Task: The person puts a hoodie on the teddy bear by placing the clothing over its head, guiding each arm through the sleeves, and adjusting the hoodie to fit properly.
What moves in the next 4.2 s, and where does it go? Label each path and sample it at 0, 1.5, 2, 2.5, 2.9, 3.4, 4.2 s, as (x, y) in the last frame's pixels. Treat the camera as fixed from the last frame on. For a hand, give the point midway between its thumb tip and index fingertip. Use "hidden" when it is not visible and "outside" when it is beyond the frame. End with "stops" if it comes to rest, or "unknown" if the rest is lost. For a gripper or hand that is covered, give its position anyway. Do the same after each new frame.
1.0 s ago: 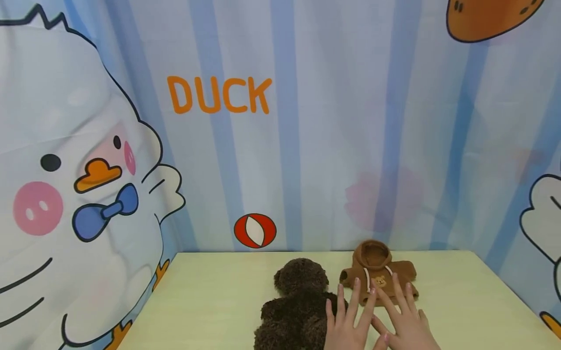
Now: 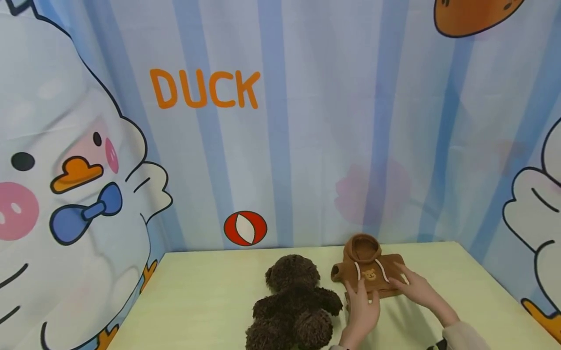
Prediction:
brown toy hoodie: (369, 269) (391, 281) (396, 268) (335, 265) (296, 259) (293, 272) (293, 274)
left hand: (365, 274) (363, 281) (368, 262) (307, 261) (264, 249) (260, 268) (269, 275)
right hand: (381, 263) (405, 263) unknown

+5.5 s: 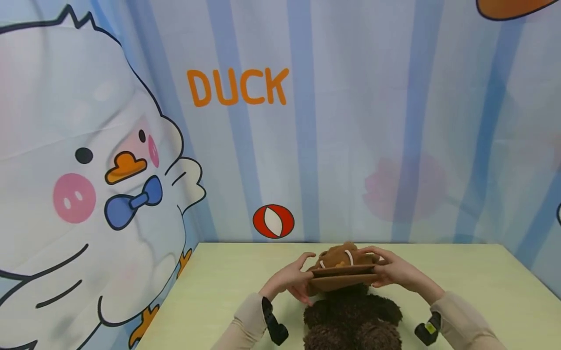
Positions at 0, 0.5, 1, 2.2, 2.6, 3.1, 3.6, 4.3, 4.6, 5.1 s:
brown toy hoodie: (342, 267) (338, 247) (338, 248) (337, 252) (337, 252) (337, 252) (337, 248) (337, 251) stops
left hand: (313, 257) (317, 244) (325, 253) (317, 268) (312, 279) (318, 270) (316, 279) (321, 260) (323, 263) (320, 268)
right hand: (358, 252) (356, 239) (355, 250) (358, 272) (357, 275) (357, 278) (363, 274) (357, 260) (352, 254) (347, 262)

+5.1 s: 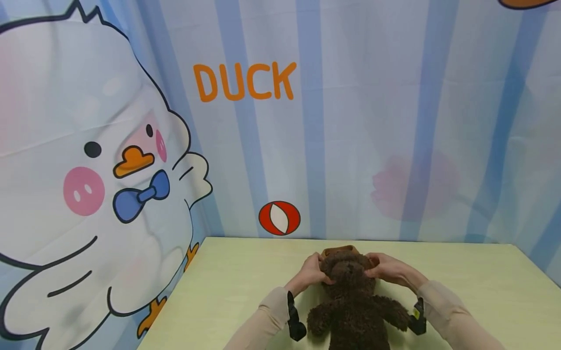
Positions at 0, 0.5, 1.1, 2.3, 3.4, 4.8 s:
brown toy hoodie: (340, 252) (340, 253) (342, 255) (343, 257) (344, 258) (350, 270)
dark brown teddy bear: (355, 309) (352, 312) (354, 313) (356, 316) (357, 318) (359, 320)
left hand: (326, 266) (326, 267) (321, 266) (332, 277) (343, 269) (345, 271)
right hand: (354, 260) (353, 260) (356, 262) (361, 276) (349, 270) (353, 276)

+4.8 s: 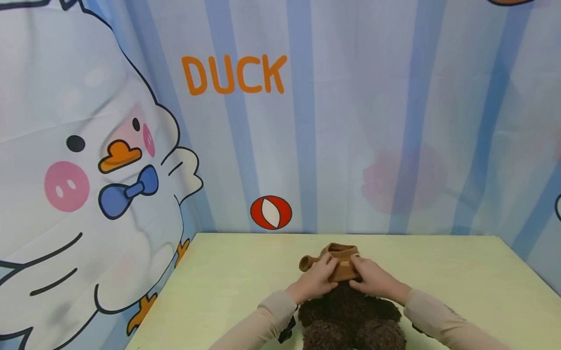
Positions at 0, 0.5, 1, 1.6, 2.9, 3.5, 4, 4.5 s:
brown toy hoodie: (340, 262) (338, 260) (341, 260) (339, 262) (345, 272) (320, 253) (315, 244) (315, 254)
dark brown teddy bear: (349, 311) (353, 312) (352, 309) (354, 312) (350, 312) (355, 301) (353, 291) (352, 293)
left hand: (335, 264) (336, 263) (335, 261) (339, 272) (318, 267) (328, 263) unknown
right hand: (344, 269) (339, 274) (340, 261) (341, 273) (362, 266) (347, 244) (341, 238) (342, 245)

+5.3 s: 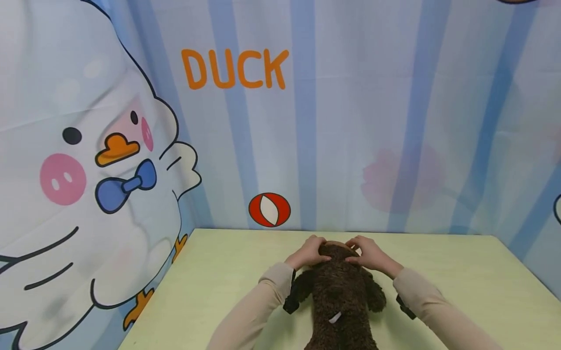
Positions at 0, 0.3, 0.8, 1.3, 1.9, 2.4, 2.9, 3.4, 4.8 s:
brown toy hoodie: (335, 244) (334, 249) (336, 256) (335, 255) (333, 257) stops
left hand: (327, 246) (324, 251) (324, 254) (324, 247) (323, 248) (322, 250) (323, 251) (322, 252) (313, 254)
right hand: (338, 247) (335, 250) (343, 256) (336, 247) (334, 252) (334, 253) (327, 253) (335, 257) (336, 250)

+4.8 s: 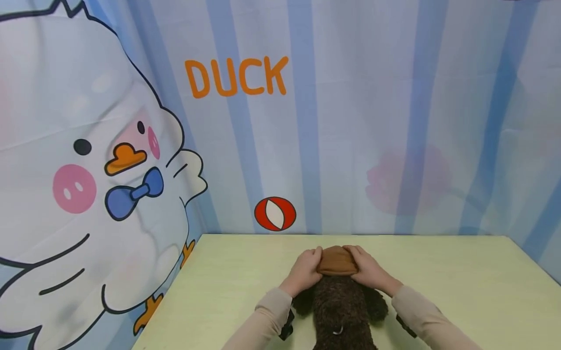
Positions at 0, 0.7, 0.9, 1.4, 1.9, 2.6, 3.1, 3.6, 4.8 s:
left hand: (319, 256) (321, 256) (321, 253) (330, 253) (327, 255) (319, 262) (323, 260) (322, 263) (324, 276)
right hand: (342, 253) (342, 254) (340, 251) (339, 259) (339, 260) (344, 261) (346, 260) (349, 266) (351, 276)

